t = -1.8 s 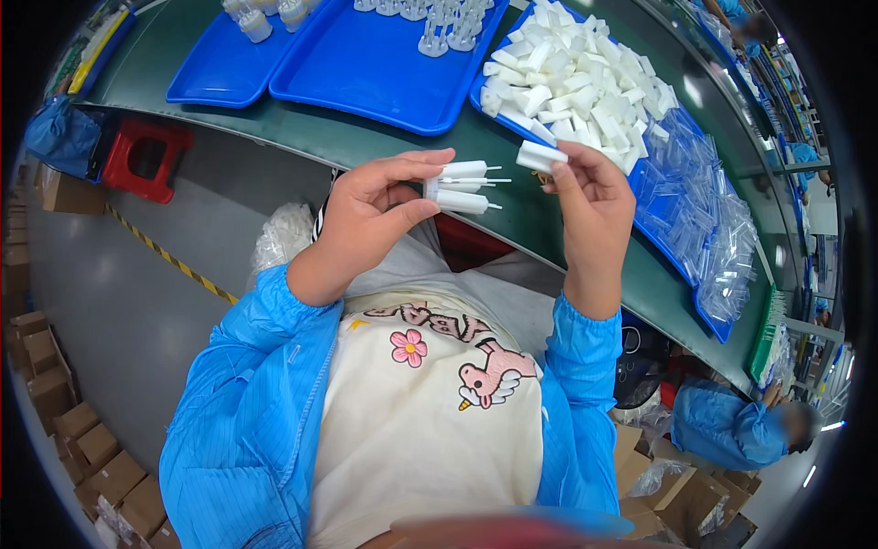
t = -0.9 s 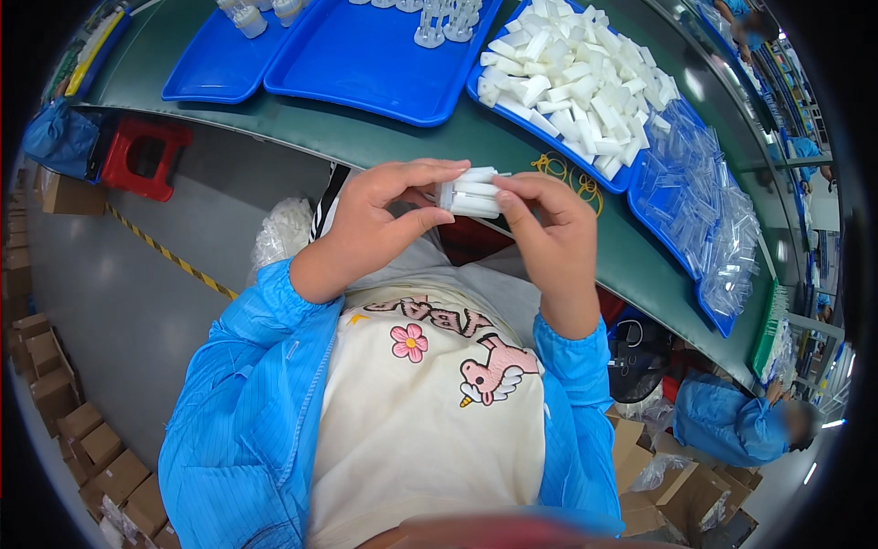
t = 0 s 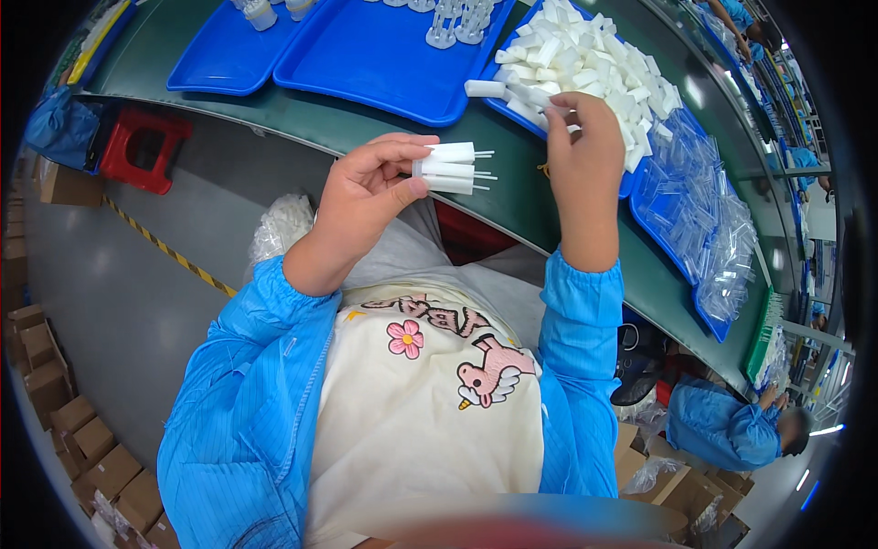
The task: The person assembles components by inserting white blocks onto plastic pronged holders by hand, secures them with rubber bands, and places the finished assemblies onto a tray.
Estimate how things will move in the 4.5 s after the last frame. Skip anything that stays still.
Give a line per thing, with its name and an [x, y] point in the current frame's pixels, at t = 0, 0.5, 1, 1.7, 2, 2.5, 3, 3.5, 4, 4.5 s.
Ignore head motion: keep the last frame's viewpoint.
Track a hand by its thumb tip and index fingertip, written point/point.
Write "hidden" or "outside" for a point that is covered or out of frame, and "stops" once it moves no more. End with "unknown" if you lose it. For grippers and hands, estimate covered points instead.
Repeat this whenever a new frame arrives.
clear pronged holder with white blocks: [447, 167] [446, 194] [469, 203] [501, 219] [498, 223] [492, 225] [487, 233] [492, 239] [496, 211] [490, 201]
clear plastic sleeve: hidden hidden hidden [580, 225] [550, 233] [544, 230] [522, 237] [523, 230] hidden hidden
left hand: [421, 184]/[430, 152] [418, 192]/[425, 169] [444, 203]/[450, 180] [474, 234]/[488, 198] [474, 241]/[483, 208] [470, 247]/[490, 216] [465, 251]/[489, 221] [481, 278]/[504, 224] [477, 227]/[492, 176] [461, 214]/[474, 182]
right hand: [555, 114]/[559, 103] [682, 163]/[685, 154] [650, 198]/[662, 177] [598, 238]/[603, 214] [566, 244]/[572, 220] [556, 242]/[567, 220] [532, 248]/[538, 227] [512, 242]/[546, 219] [644, 198]/[659, 183] [654, 203]/[668, 185]

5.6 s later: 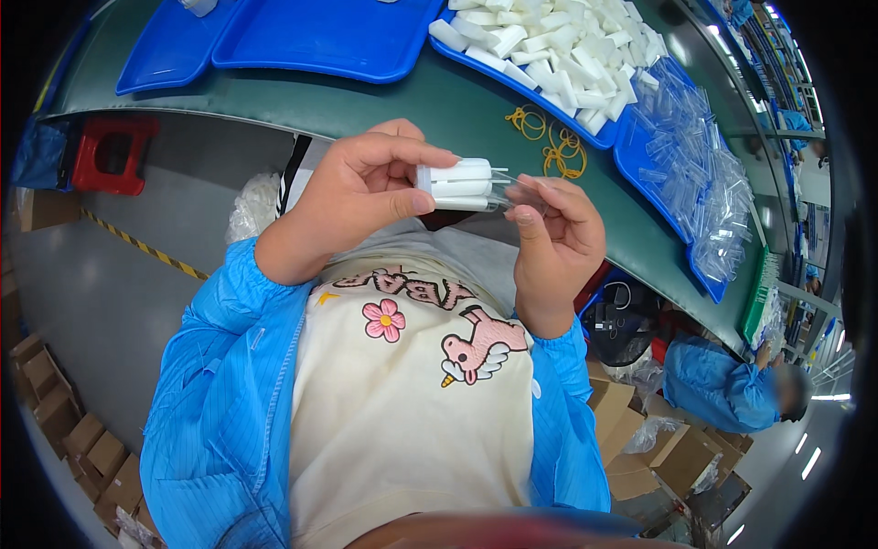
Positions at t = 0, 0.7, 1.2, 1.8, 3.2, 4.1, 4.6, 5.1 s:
clear pronged holder with white blocks: [457, 184] [447, 194] [455, 188] [444, 151] [454, 178] [432, 189] [454, 191] [413, 130]
clear plastic sleeve: [519, 195] [493, 201] [503, 182] hidden hidden hidden hidden hidden
clear plastic sleeve: hidden hidden hidden hidden [529, 183] [482, 195] [485, 180] hidden
left hand: [434, 209]/[454, 163] [424, 217]/[449, 178] [437, 221]/[457, 180] [421, 185]/[433, 125] [424, 202]/[436, 159] [405, 212]/[432, 176] [429, 229]/[446, 186] [383, 160]/[391, 105]
right hand: [514, 213]/[538, 190] [503, 217]/[521, 191] [494, 196]/[525, 162] [609, 137]/[638, 117] [545, 199]/[555, 173] [491, 213]/[499, 188] [475, 198]/[506, 165] [662, 146]/[676, 133]

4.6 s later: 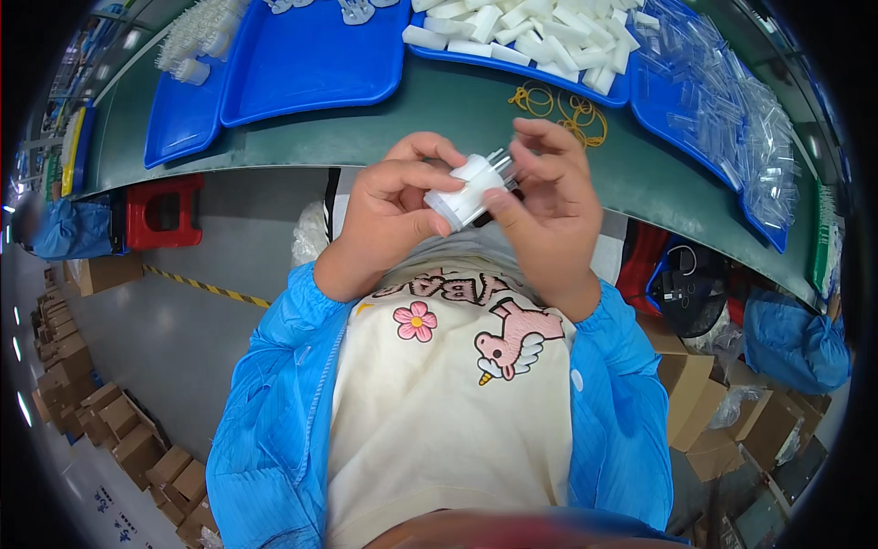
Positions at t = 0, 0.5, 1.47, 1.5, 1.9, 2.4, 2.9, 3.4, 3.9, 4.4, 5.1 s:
clear pronged holder with white blocks: [466, 191] [416, 141] [461, 176] [462, 176] [460, 178] [462, 179] [461, 182] [449, 194] [450, 195] [445, 199] [458, 195]
clear plastic sleeve: hidden hidden [554, 156] [552, 159] [527, 177] [530, 175] [526, 181] [513, 184] [508, 182] [500, 195] [512, 179]
left hand: [450, 233]/[458, 188] [395, 176]/[389, 123] [435, 207]/[442, 161] [436, 209]/[442, 163] [436, 211]/[439, 169] [439, 214]/[441, 174] [440, 218]/[440, 179] [429, 230]/[449, 191] [428, 227]/[452, 191] [428, 229]/[444, 189] [439, 250]/[446, 201]
right hand: [491, 193]/[512, 153] [677, 89]/[686, 71] [588, 150]/[569, 134] [583, 153]/[565, 136] [555, 176]/[541, 156] [557, 175]/[539, 154] [553, 181]/[537, 159] [538, 179]/[525, 157] [534, 179]/[524, 160] [523, 192]/[508, 176] [509, 183]/[532, 152]

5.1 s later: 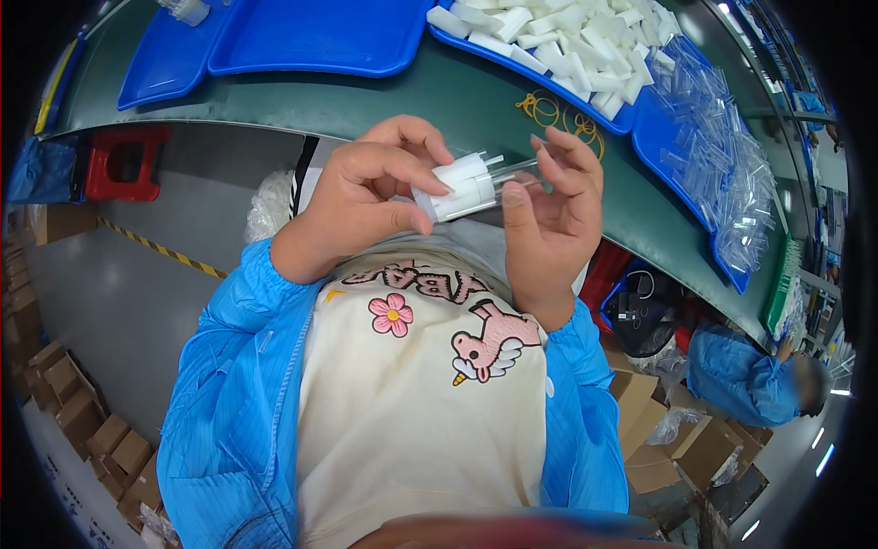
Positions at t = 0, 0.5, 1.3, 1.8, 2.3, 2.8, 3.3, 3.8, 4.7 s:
clear pronged holder with white blocks: [457, 188] [465, 197] [463, 216] [458, 190] [463, 210] [458, 211] [459, 208] [432, 151] [464, 179]
clear plastic sleeve: [510, 181] [484, 201] hidden hidden hidden hidden hidden hidden hidden
clear plastic sleeve: hidden hidden hidden hidden hidden hidden hidden [675, 161] [554, 174]
left hand: [428, 242]/[442, 191] [421, 222]/[444, 184] [416, 216]/[443, 192] [399, 173]/[432, 161] [408, 180]/[444, 182] [408, 179]/[441, 182] [411, 180]/[441, 179] [392, 152]/[430, 106] [428, 203]/[444, 158]
right hand: [505, 185]/[536, 159] [507, 216]/[526, 185] [503, 246]/[514, 222] [526, 240]/[539, 204] [487, 247]/[514, 226] [484, 246]/[506, 234] [490, 242]/[508, 226] [676, 163]/[673, 139] [587, 183]/[588, 156]

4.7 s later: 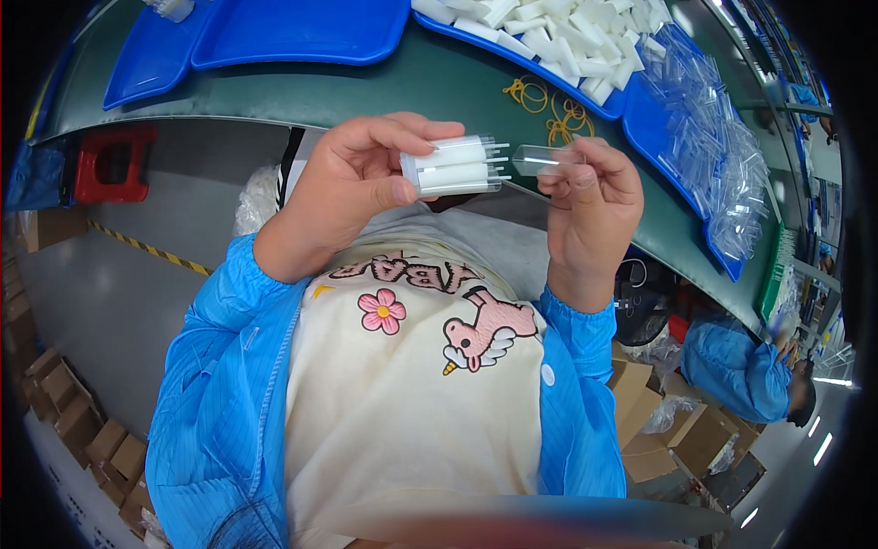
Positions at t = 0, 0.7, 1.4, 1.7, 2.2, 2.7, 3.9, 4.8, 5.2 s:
clear pronged holder with white blocks: [449, 167] [460, 167] [435, 185] [444, 182] [442, 189] [388, 160] [405, 282] [398, 187] [410, 175]
clear plastic sleeve: [542, 162] [528, 173] [494, 190] [490, 178] [461, 191] hidden hidden hidden hidden
yellow rubber band: hidden hidden hidden hidden hidden [561, 129] [502, 270] [432, 242] [464, 191]
left hand: [411, 193]/[428, 147] [436, 197]/[453, 150] [412, 213]/[442, 178] [428, 217]/[451, 178] [425, 240]/[443, 185] [415, 191]/[426, 130] [373, 340]/[420, 323] [419, 246]/[427, 179] [428, 225]/[435, 161]
right hand: [575, 170]/[576, 143] [537, 188]/[551, 169] [506, 201]/[518, 179] [497, 186]/[509, 164] [456, 209]/[486, 173] [568, 145]/[576, 134] [563, 235]/[550, 234] [462, 278]/[470, 269] [504, 244]/[515, 251]

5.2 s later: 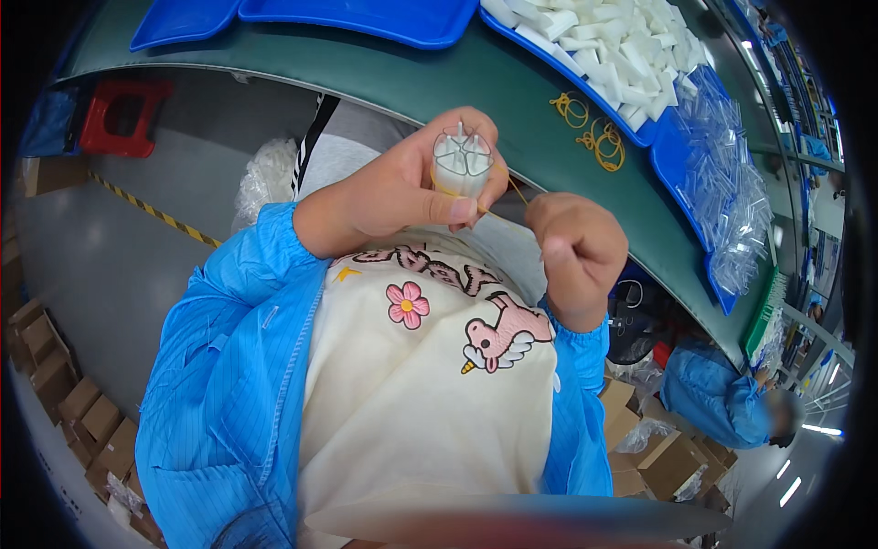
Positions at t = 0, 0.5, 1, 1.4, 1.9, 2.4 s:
clear pronged holder with white blocks: [461, 165] [482, 183] [506, 187] [508, 180] [339, 17] outside
yellow rubber band: [510, 189] [452, 174] [412, 129] [375, 92] [326, 47] hidden
left hand: [478, 215]/[487, 155] [484, 204]/[495, 157] [476, 183]/[552, 138] [477, 176]/[539, 128] [377, 46]/outside outside
right hand: [539, 247]/[545, 255] [543, 221]/[544, 150] [476, 198]/[503, 156] [479, 196]/[505, 148] [510, 199]/[577, 118] [634, 171]/[641, 154]

